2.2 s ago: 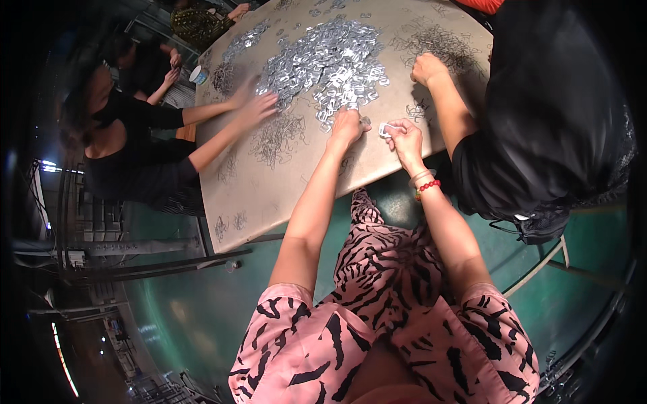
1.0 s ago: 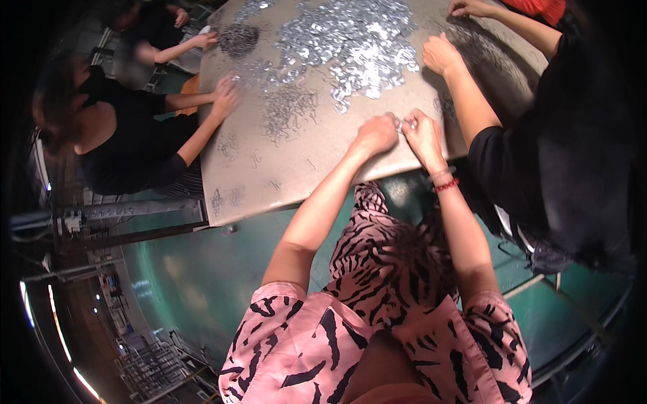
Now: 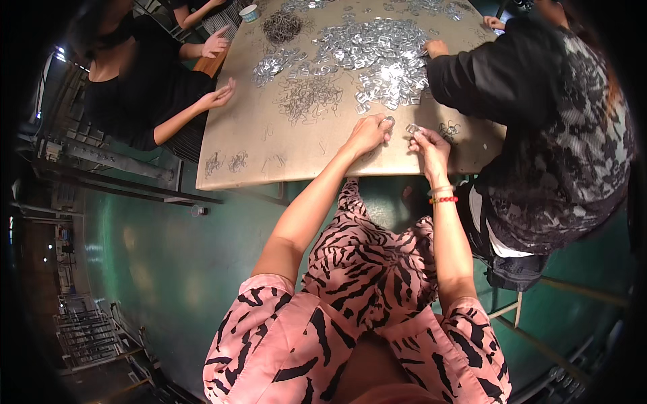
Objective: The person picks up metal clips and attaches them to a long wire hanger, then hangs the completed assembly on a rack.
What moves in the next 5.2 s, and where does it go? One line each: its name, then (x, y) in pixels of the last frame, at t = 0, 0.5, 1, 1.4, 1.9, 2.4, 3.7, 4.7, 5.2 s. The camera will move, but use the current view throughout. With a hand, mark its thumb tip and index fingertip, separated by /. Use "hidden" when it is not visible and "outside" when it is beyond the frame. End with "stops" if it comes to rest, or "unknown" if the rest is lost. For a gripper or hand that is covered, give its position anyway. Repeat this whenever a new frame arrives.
chain of silver clips and wire hooks: (412, 129) (422, 206) (418, 192) (413, 193) (412, 185) (386, 185) (395, 171) (413, 174) (409, 194)
silver metal clip: (389, 121) (383, 130) (383, 130) (383, 130) (383, 130) hidden (401, 161) (416, 172) hidden
left hand: (392, 122)/(388, 129) (367, 117)/(359, 117) (329, 111)/(330, 108) (333, 106)/(333, 108) (409, 184)/(409, 179) (379, 183)/(381, 180) (318, 126)/(317, 120) (408, 172)/(408, 166) (403, 184)/(404, 180)
right hand: (418, 133)/(418, 128) (430, 202)/(429, 193) (424, 193)/(428, 188) (419, 198)/(421, 190) (413, 189)/(415, 182) (390, 128)/(391, 119) (408, 166)/(410, 156) (415, 181)/(418, 174) (403, 110)/(404, 103)

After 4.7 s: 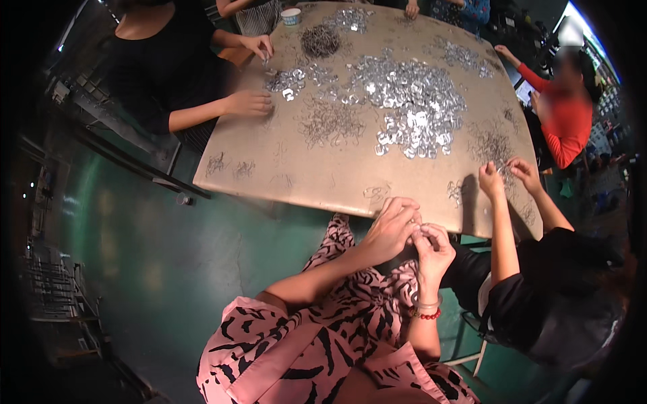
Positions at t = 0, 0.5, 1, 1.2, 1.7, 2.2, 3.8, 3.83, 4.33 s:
chain of silver clips and wire hooks: (417, 228) (410, 247) (406, 233) (410, 221) (412, 223) (395, 238) (421, 237) (421, 236) (406, 229)
silver metal clip: hidden (412, 155) (414, 177) (417, 208) (420, 213) (405, 233) hidden hidden hidden
left hand: (414, 226)/(414, 221) (406, 237)/(407, 233) (401, 230)/(403, 226) (408, 220)/(407, 216) (404, 225)/(403, 218) (335, 142)/(332, 142) (415, 231)/(414, 226) (415, 236)/(415, 230) (403, 224)/(402, 221)
right hand: (416, 234)/(420, 228) (415, 159)/(417, 152) (409, 186)/(414, 170) (418, 214)/(421, 193) (423, 221)/(429, 206) (411, 238)/(414, 230) (420, 240)/(423, 235) (420, 238)/(424, 234) (431, 208)/(426, 206)

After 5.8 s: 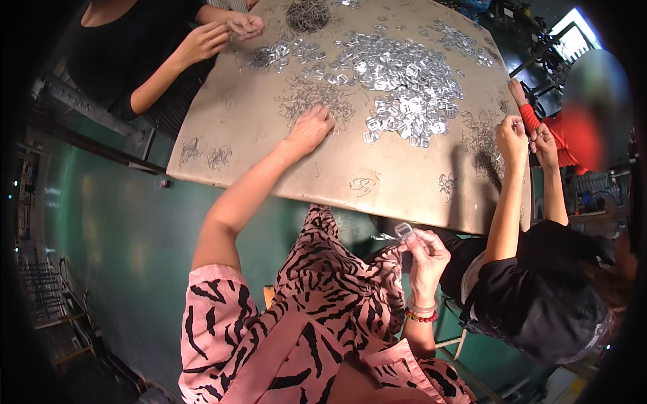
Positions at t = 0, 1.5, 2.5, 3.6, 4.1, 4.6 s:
chain of silver clips and wire hooks: (394, 235) (382, 238) (399, 236) (387, 241) (399, 244) (409, 237)
silver metal clip: hidden (419, 141) (403, 219) (394, 242) (400, 241) hidden
left hand: (329, 130)/(328, 125) (383, 233)/(384, 233) (395, 230)/(395, 225) (335, 124)/(336, 120) (321, 101)/(325, 93) (408, 241)/(411, 235)
right hand: (409, 237)/(414, 231) (417, 141)/(425, 142) (409, 230)/(413, 221) (402, 247)/(405, 240) (408, 248)/(411, 238) (415, 243)/(419, 239)

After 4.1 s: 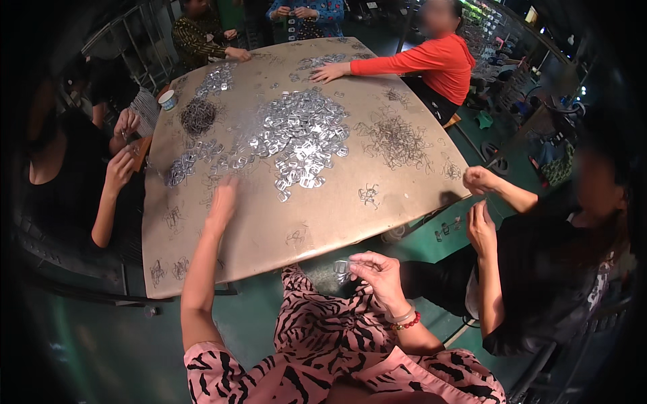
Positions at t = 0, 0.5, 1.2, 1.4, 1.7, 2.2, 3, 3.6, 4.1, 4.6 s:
chain of silver clips and wire hooks: (343, 270) (346, 260) (347, 272) (354, 282) (344, 282) (342, 266) (331, 265) (342, 264) (339, 258) (345, 259)
silver metal clip: hidden hidden hidden hidden (321, 182) (339, 237) (347, 254) (347, 260) hidden hidden
left hand: (232, 189)/(232, 181) (346, 264)/(344, 257) (343, 276)/(343, 272) (345, 279)/(345, 274) (341, 275)/(342, 271) (336, 265)/(336, 262) (275, 227)/(273, 225) (247, 199)/(245, 199) (338, 263)/(335, 257) (342, 259)/(339, 253)
right hand: (352, 268)/(350, 259) (356, 261)/(357, 256) (334, 188)/(329, 180) (323, 178)/(323, 166) (324, 187)/(323, 178) (346, 240)/(344, 233) (356, 258)/(355, 249) (356, 261)/(355, 254) (348, 260)/(350, 254) (348, 262)/(349, 259)

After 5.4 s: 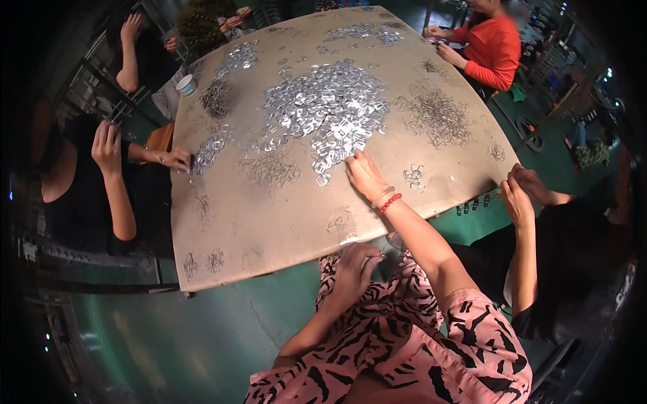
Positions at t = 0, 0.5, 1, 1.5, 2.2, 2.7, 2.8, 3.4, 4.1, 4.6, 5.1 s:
chain of silver clips and wire hooks: (376, 260) (386, 257) (393, 242) (384, 240) (386, 243) (397, 240) (399, 240) (394, 244) (387, 258) (389, 259) (391, 260)
silver metal clip: (351, 155) (389, 186) (389, 224) (396, 229) (388, 235) hidden hidden hidden hidden hidden hidden
left hand: (376, 257)/(375, 255) (386, 255)/(386, 250) (388, 238)/(385, 233) (342, 234)/(335, 226) (284, 176)/(284, 172) (390, 245)/(390, 239) (394, 247)/(393, 241) (389, 242)/(390, 237) (384, 256)/(384, 254) (385, 256)/(386, 255) (390, 256)/(390, 256)
right hand: (353, 166)/(350, 159) (395, 187)/(388, 176) (399, 230)/(397, 220) (406, 232)/(407, 223) (398, 238)/(398, 231) (399, 243)/(401, 233) (401, 242)/(403, 234) (403, 243)/(402, 235) (372, 151)/(368, 144) (367, 160)/(368, 154) (371, 151)/(369, 148)

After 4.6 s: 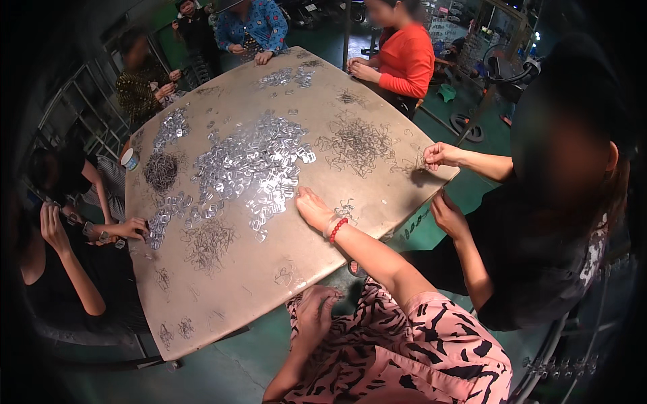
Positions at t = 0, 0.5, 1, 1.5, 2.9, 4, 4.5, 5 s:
chain of silver clips and wire hooks: (337, 297) (339, 297) (345, 307) (352, 296) (343, 287) (342, 290) (344, 290) (351, 292)
silver metal clip: hidden (298, 190) (301, 222) (344, 242) (354, 274) (351, 277) (355, 277) (362, 276)
left hand: (332, 295)/(333, 294) (337, 294)/(337, 294) (341, 300)/(341, 299) (348, 295)/(349, 291) (329, 287)/(313, 273) (224, 238)/(220, 234) (215, 246)/(214, 245) (273, 232)/(272, 224)
right hand: (302, 206)/(301, 200) (303, 197)/(301, 194) (301, 222)/(298, 217) (339, 238)/(331, 229) (365, 276)/(362, 268) (364, 276)/(361, 270) (367, 279)/(366, 272) (373, 277)/(370, 270)

